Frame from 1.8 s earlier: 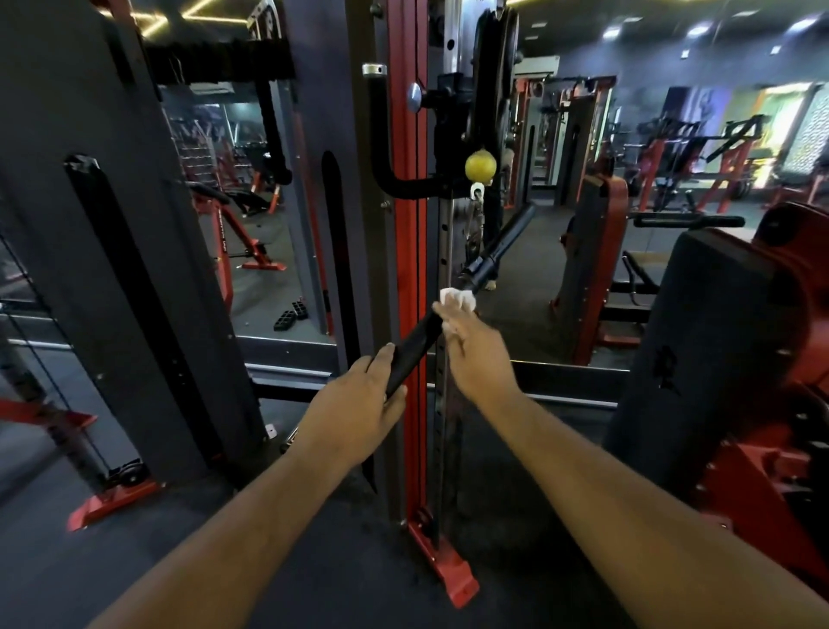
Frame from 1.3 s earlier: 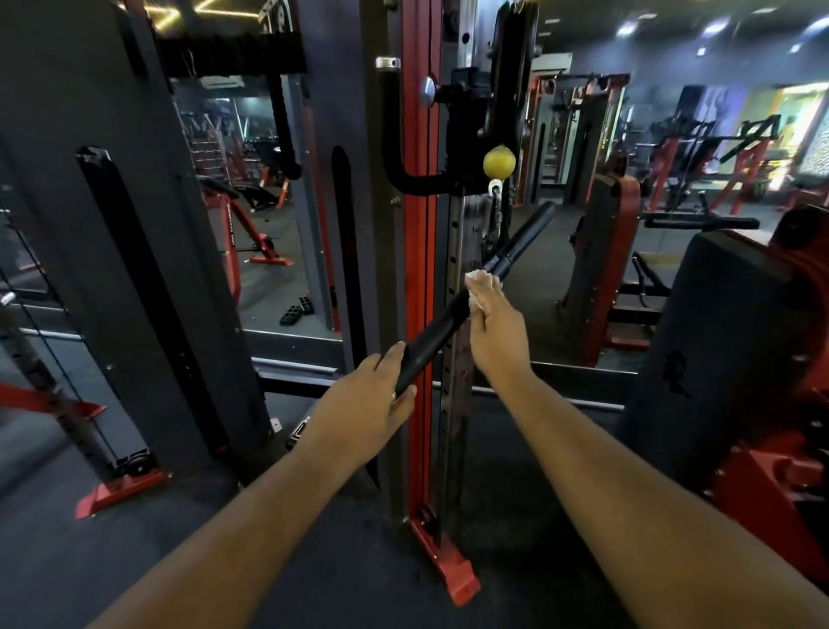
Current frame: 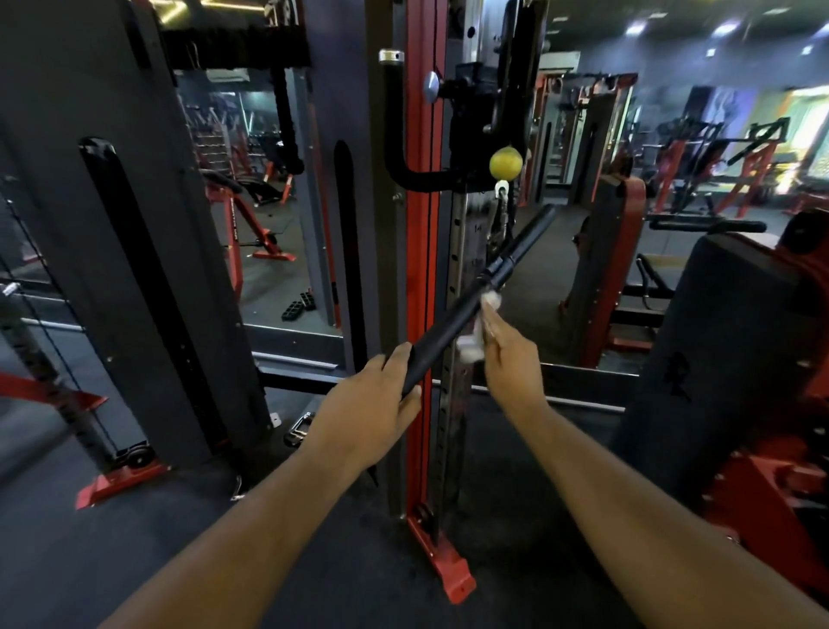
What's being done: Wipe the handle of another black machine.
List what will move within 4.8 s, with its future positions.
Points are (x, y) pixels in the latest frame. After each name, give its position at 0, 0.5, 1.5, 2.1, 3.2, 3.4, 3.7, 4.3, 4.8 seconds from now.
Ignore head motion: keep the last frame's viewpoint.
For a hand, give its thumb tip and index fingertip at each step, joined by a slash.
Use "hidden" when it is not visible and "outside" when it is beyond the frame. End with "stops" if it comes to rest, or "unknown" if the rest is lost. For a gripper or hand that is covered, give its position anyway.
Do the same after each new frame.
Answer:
white wipe: (478, 329) (465, 303) (485, 317) (495, 278) (422, 358) (451, 322) (438, 327) (458, 319) (478, 310)
left hand: (421, 376)/(405, 327) (427, 385)/(411, 332) (425, 381)/(408, 329) (420, 384)/(404, 332) (426, 410)/(366, 317) (437, 392)/(373, 310) (427, 387)/(417, 346) (420, 380)/(410, 342) (421, 355)/(413, 305)
right hand: (487, 336)/(479, 308) (462, 333)/(450, 310) (496, 312)/(492, 295) (499, 303)/(493, 271) (418, 387)/(389, 378) (483, 333)/(465, 307) (439, 359)/(423, 330) (444, 349)/(431, 316) (470, 311)/(463, 297)

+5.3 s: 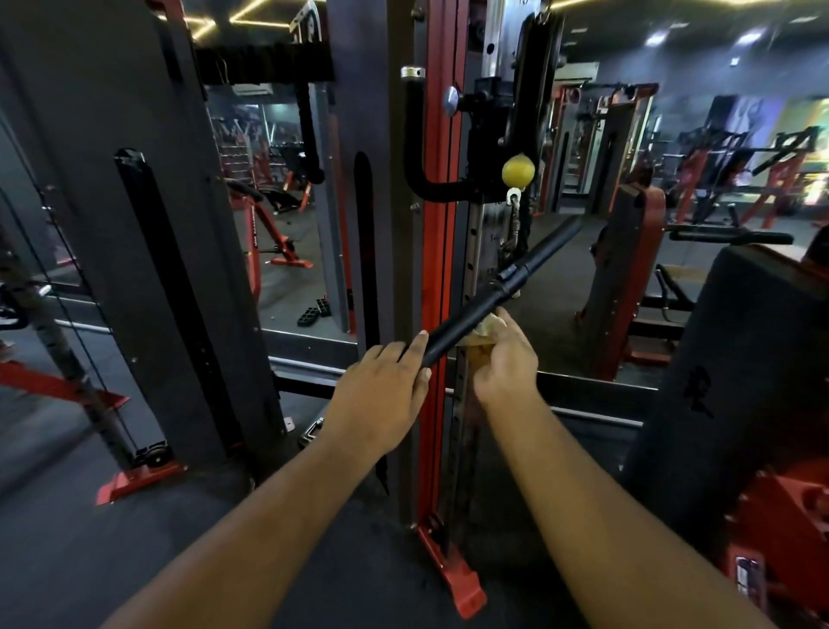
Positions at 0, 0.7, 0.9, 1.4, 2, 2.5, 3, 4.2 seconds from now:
white wipe: (484, 331) (513, 290) (466, 327) (456, 307) (458, 314) (467, 310) (487, 309) (510, 324)
black straight cable bar: (509, 280) (519, 275) (497, 278) (491, 278) (501, 280) (509, 281) (512, 280) (520, 282)
left hand: (426, 362)/(420, 322) (442, 367)/(434, 333) (434, 369)/(426, 338) (427, 371)/(417, 338) (435, 378)/(426, 343) (443, 377)/(436, 339) (449, 376)/(439, 338) (467, 380)/(456, 342)
right hand: (489, 325)/(490, 313) (504, 311)/(512, 278) (463, 353)/(456, 319) (451, 331)/(434, 314) (462, 338)/(440, 326) (462, 331)/(440, 320) (479, 340)/(469, 310) (503, 331)/(491, 317)

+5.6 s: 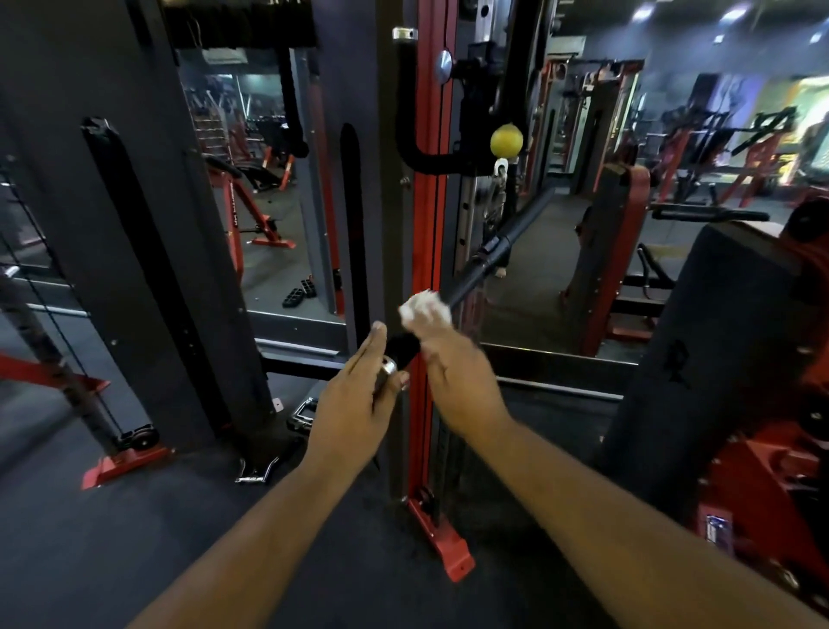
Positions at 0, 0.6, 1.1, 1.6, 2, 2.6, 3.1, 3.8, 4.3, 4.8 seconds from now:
white wipe: (425, 309) (426, 308) (470, 273) (486, 329) (443, 343) (500, 280) (429, 355) (429, 295) (407, 291) (512, 256)
black straight cable bar: (492, 250) (492, 252) (496, 252) (493, 252) (500, 253) (493, 253) (464, 255) (438, 253) (445, 254) (471, 250)
left hand: (398, 376)/(378, 321) (401, 376)/(368, 311) (412, 374)/(382, 314) (413, 379)/(386, 314) (410, 371)/(410, 330) (409, 369)/(410, 328) (386, 366)/(389, 325) (374, 364)/(378, 323) (370, 363)/(377, 324) (383, 331)/(375, 310)
right hand: (430, 343)/(409, 314) (419, 326)/(407, 309) (465, 297)/(453, 277) (504, 332)/(498, 312) (439, 357)/(428, 339) (489, 280)/(483, 276) (448, 360)/(441, 336) (447, 298)/(436, 271) (403, 320)/(394, 313) (527, 257)/(521, 241)

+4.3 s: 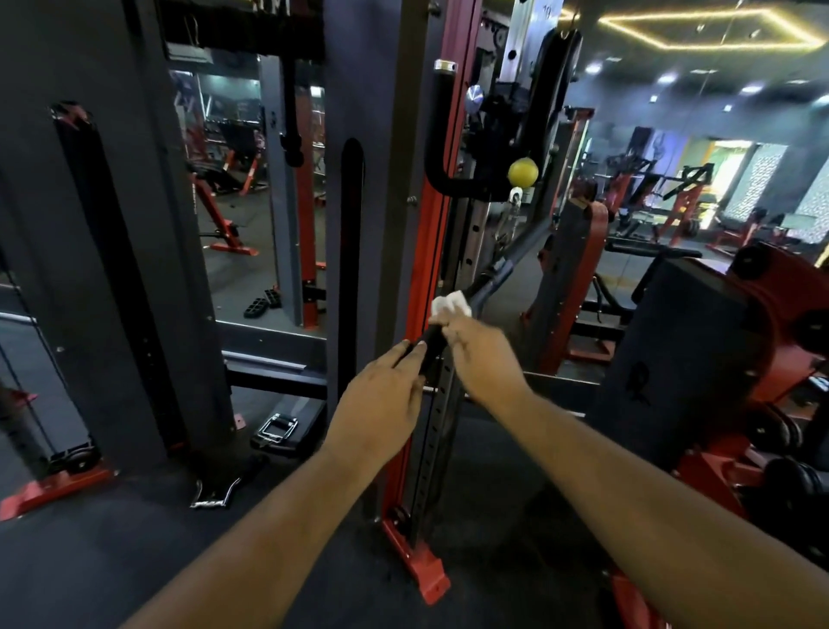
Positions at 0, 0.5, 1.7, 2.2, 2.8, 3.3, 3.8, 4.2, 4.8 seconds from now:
white wipe: (449, 306) (540, 278) (611, 275) (626, 263) (552, 260) (544, 255) (537, 262) (562, 259) (607, 253)
black straight cable bar: (496, 274) (515, 271) (566, 283) (563, 283) (535, 282) (527, 284) (528, 284) (537, 284) (538, 284)
left hand: (418, 376)/(422, 337) (429, 344)/(419, 324) (580, 288)/(537, 275) (572, 294)/(538, 278) (512, 296)/(513, 283) (508, 294)/(510, 276) (507, 290)/(507, 286) (510, 292)/(517, 277) (511, 293)/(515, 280)
right hand: (446, 334)/(434, 327) (556, 280)/(548, 265) (631, 277)/(617, 274) (640, 287)/(639, 264) (559, 290)/(554, 263) (544, 287)/(538, 260) (533, 296)/(532, 264) (563, 291)/(555, 266) (620, 275)/(620, 248)

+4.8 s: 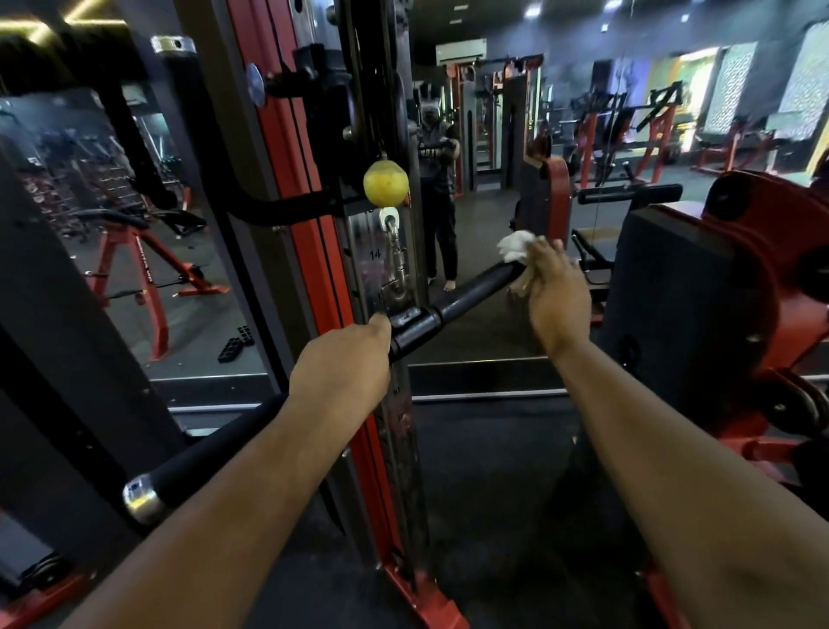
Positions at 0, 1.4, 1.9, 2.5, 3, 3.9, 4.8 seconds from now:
white wipe: (517, 249) (441, 328) (539, 232) (419, 284) (385, 320) (256, 371) (353, 357)
black straight cable bar: (412, 328) (402, 325) (408, 326) (394, 323) (391, 316) (392, 296) (395, 305)
left hand: (375, 350)/(377, 329) (412, 339)/(369, 340) (424, 336)/(381, 334) (391, 337)/(352, 324) (344, 363)/(309, 333) (124, 527)/(119, 484) (151, 580)/(140, 515)
right hand: (540, 276)/(532, 239) (448, 327)/(436, 322) (524, 257)/(534, 223) (445, 315)/(432, 278) (405, 339)/(383, 301) (292, 376)/(271, 337) (338, 393)/(323, 355)

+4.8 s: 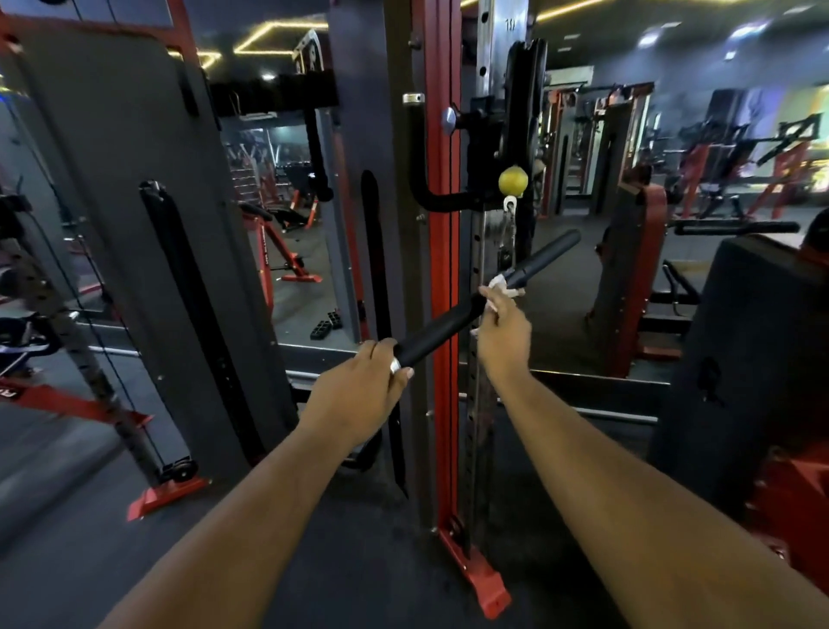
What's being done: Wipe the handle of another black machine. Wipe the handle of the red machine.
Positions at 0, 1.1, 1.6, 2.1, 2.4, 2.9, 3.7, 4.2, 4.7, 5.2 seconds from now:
white wipe: (500, 291) (396, 330) (437, 434) (532, 580) outside outside outside outside hidden outside
black straight cable bar: (503, 285) (511, 276) (529, 275) (542, 268) (542, 268) (542, 268) hidden hidden hidden hidden
left hand: (408, 364)/(392, 343) (376, 365)/(368, 345) (392, 407)/(364, 346) (507, 569)/(521, 534) (632, 625)/(631, 628) outside outside outside unknown
right hand: (487, 311)/(480, 287) (395, 356)/(380, 336) (447, 421)/(450, 401) (531, 546)/(542, 539) outside outside outside outside unknown

